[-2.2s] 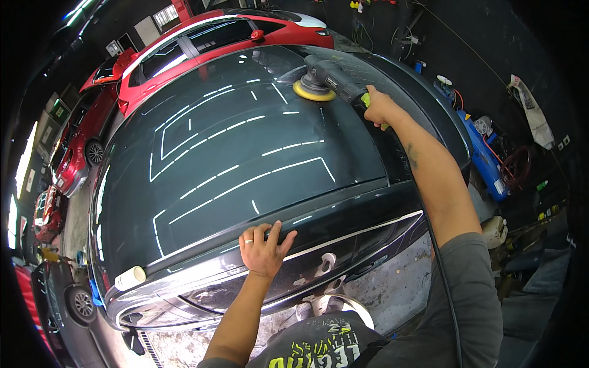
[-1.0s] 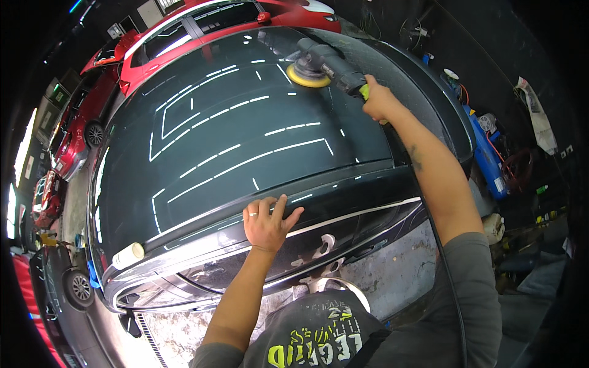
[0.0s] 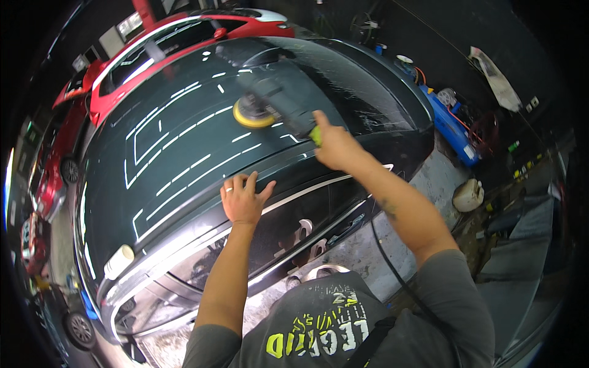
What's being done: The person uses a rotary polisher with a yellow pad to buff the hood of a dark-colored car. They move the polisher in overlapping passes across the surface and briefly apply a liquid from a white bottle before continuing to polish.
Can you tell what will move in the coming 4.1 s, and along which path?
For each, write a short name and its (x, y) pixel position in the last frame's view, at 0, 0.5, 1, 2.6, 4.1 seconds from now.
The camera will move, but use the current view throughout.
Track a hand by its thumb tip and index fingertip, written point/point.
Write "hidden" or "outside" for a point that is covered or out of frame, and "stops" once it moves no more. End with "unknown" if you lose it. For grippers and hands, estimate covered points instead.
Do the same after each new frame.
gray and green polisher with yellow pad: (274, 106) (309, 111) (316, 117) (335, 128) (256, 135)
left hand: (269, 184)/(254, 174) (268, 184)/(252, 175) (272, 182)/(256, 174) (346, 137)/(346, 138) (264, 133)/(270, 132)
right hand: (321, 150)/(319, 114) (352, 159)/(352, 124) (359, 175)/(364, 134) (357, 188)/(367, 151) (303, 183)/(296, 146)

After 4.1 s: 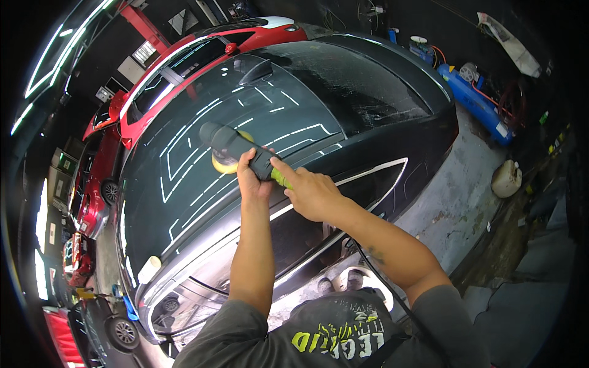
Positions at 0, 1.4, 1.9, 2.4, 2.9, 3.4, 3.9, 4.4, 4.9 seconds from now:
gray and green polisher with yellow pad: (243, 154) (232, 128) (283, 85) (296, 77) (239, 103) (262, 77) (290, 67) (270, 81) (250, 92)
left hand: (253, 149)/(261, 146) (248, 115)/(251, 115) (273, 153)/(266, 148) (281, 179)/(277, 176) (287, 178)/(279, 174) (290, 179)/(281, 174) (289, 181)/(281, 175) (287, 183)/(277, 177) (284, 184)/(275, 178)
right hand: (291, 193)/(279, 159) (280, 147)/(263, 117) (324, 115)/(316, 80) (323, 105)/(327, 73) (280, 124)/(273, 94) (297, 98)/(291, 68) (326, 87)/(318, 60) (309, 104)/(298, 74) (292, 116)/(274, 86)

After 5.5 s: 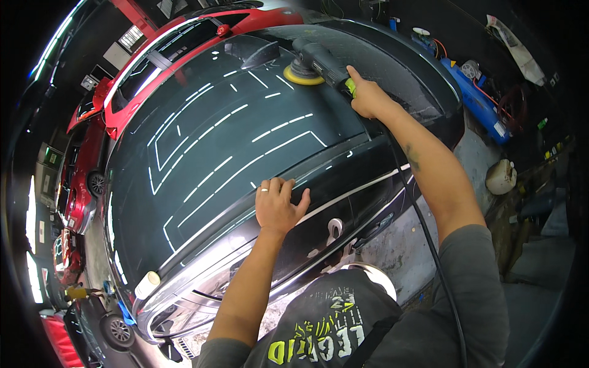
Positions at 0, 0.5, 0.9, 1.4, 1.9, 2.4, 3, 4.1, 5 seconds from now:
gray and green polisher with yellow pad: (321, 67) (270, 108) (317, 80) (338, 89) (296, 116) (358, 104) (276, 134) (367, 114) (347, 97)
right hand: (360, 101)/(351, 66) (330, 148)/(307, 105) (362, 122)/(351, 82) (377, 133)/(370, 92) (343, 163)/(328, 118) (391, 157)/(387, 112) (330, 185)/(312, 137) (399, 170)/(400, 125) (390, 150)/(383, 105)

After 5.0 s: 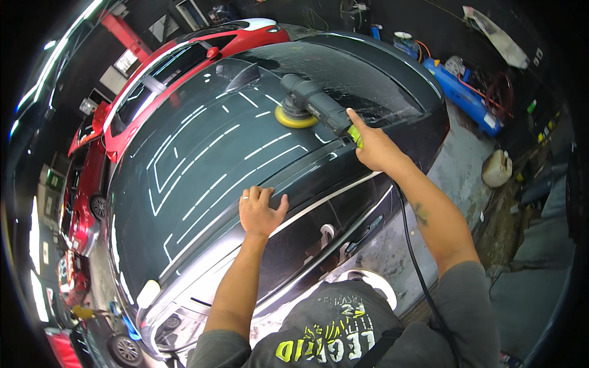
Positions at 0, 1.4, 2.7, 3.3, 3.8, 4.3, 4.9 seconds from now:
gray and green polisher with yellow pad: (316, 106) (282, 71) (220, 91) (253, 83) (282, 81) (222, 123) (260, 99)
left hand: (283, 196)/(272, 191) (286, 197)/(275, 190) (287, 194)/(277, 188) stops
right hand: (362, 149)/(350, 109) (320, 85)/(309, 60) (264, 97)/(242, 74) (301, 96)/(281, 69) (329, 104)/(315, 72) (272, 141)/(248, 110) (309, 124)/(293, 89)

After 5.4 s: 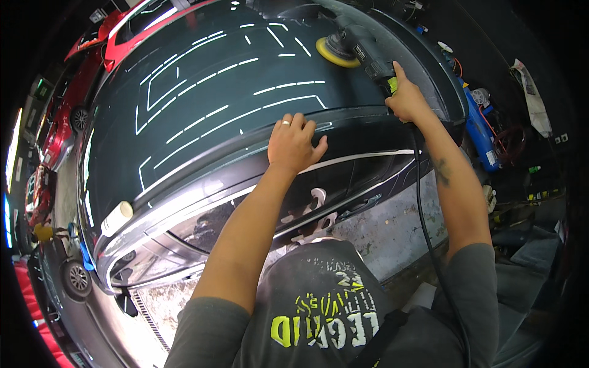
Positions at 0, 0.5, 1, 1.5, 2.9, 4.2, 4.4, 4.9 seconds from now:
gray and green polisher with yellow pad: (360, 52) (270, 74) (353, 75) (386, 98) (385, 119) (291, 91) (298, 88) (377, 75)
left hand: (322, 139)/(311, 130) (321, 141)/(309, 128) (321, 138)/(310, 130) (322, 135)/(311, 129) (387, 112)/(387, 119) (287, 75)/(298, 82) (296, 79)/(307, 83) (267, 129)/(261, 127)
right hand: (391, 100)/(395, 62) (322, 124)/(311, 72) (385, 144)/(393, 98) (404, 165)/(417, 123) (381, 175)/(404, 144) (319, 153)/(329, 99) (343, 148)/(338, 99) (401, 124)/(412, 90)

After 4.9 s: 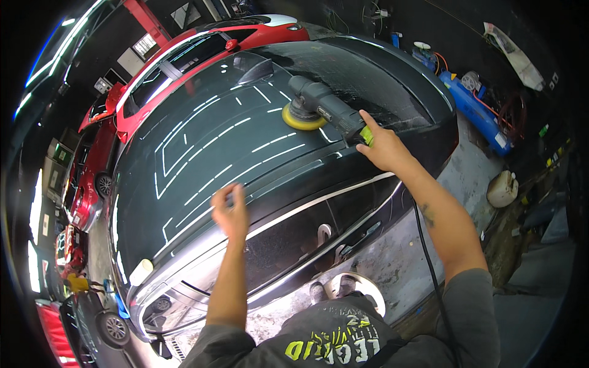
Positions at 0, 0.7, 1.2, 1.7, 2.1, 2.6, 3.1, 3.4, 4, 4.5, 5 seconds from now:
gray and green polisher with yellow pad: (324, 109) (299, 69) (293, 67) (283, 68) (259, 76) (225, 85) (208, 84) (216, 78) (220, 79) (224, 78) (226, 77)
left hand: (240, 187)/(237, 186) (227, 222)/(217, 220) (233, 223)/(218, 221) (234, 222)/(218, 221) (235, 220)/(218, 220) (239, 218)/(221, 218) (241, 217)/(223, 217) stops
right hand: (362, 147)/(363, 110) (329, 91)/(329, 65) (324, 84)/(322, 59) (317, 84)/(313, 59) (296, 90)/(290, 63) (256, 99)/(250, 71) (234, 93)/(229, 69) (238, 86)/(234, 64) (245, 88)/(243, 63) (248, 88)/(247, 63) (250, 87)/(250, 63)

